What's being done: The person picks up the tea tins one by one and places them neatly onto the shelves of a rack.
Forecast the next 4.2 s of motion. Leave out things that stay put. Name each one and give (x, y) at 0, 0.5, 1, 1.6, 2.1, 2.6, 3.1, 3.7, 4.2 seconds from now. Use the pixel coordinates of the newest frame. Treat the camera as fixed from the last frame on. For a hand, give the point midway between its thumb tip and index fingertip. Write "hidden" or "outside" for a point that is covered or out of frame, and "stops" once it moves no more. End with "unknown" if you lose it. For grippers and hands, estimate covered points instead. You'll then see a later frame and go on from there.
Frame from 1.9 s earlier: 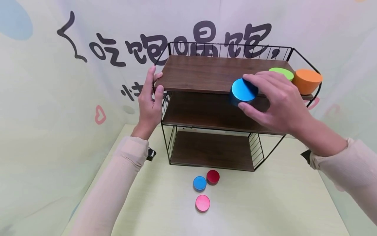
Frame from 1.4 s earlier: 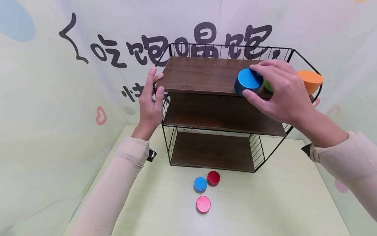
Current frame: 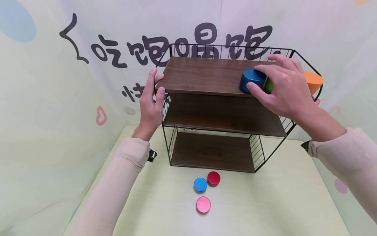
right hand: (247, 77) (247, 77) (264, 73) (260, 113) (234, 149) (219, 168) (211, 181) (205, 195) (200, 201)

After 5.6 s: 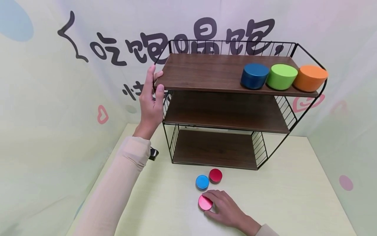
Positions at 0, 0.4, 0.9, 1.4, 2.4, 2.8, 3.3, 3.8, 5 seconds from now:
red round tea tin: (205, 203) (207, 202) (208, 200) (211, 192) (214, 163) (215, 149) (219, 132) (219, 110) (227, 76)
right hand: (198, 202) (200, 202) (201, 200) (204, 193) (208, 165) (208, 150) (213, 131) (213, 109) (221, 73)

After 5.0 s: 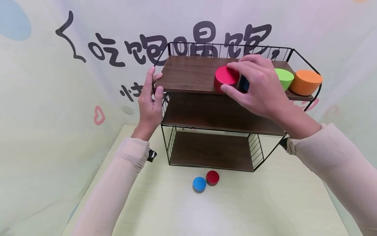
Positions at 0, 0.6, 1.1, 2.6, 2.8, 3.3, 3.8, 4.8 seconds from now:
right hand: (221, 76) (221, 74) (221, 74) (220, 134) (216, 143) (210, 156) (209, 163) (209, 174)

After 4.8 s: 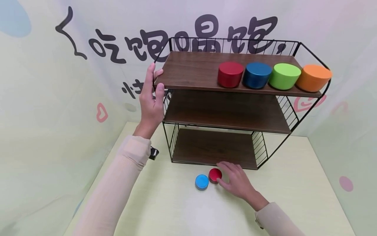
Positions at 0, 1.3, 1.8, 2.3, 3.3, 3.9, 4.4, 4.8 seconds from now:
red round tea tin: (215, 176) (215, 175) (216, 175) (214, 172) (209, 161) (206, 145) (203, 135) (201, 126)
right hand: (212, 172) (209, 176) (210, 175) (208, 173) (203, 163) (201, 148) (199, 139) (196, 130)

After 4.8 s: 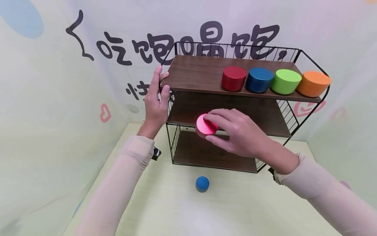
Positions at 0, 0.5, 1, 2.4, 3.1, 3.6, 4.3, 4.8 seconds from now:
red round tea tin: (207, 126) (204, 106) (207, 87) (209, 75) stops
right hand: (201, 131) (198, 110) (200, 89) (201, 73) (207, 67) (219, 87) (205, 135) (199, 156)

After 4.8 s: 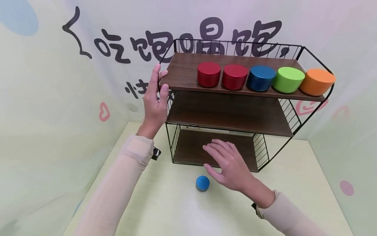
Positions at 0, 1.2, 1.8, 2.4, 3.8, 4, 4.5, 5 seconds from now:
blue round tea tin: (203, 184) (203, 184) (203, 184) (203, 184) (193, 179) (191, 173) (187, 156) (179, 133)
right hand: (198, 156) (194, 182) (195, 183) (195, 183) (187, 178) (184, 173) (181, 157) (173, 135)

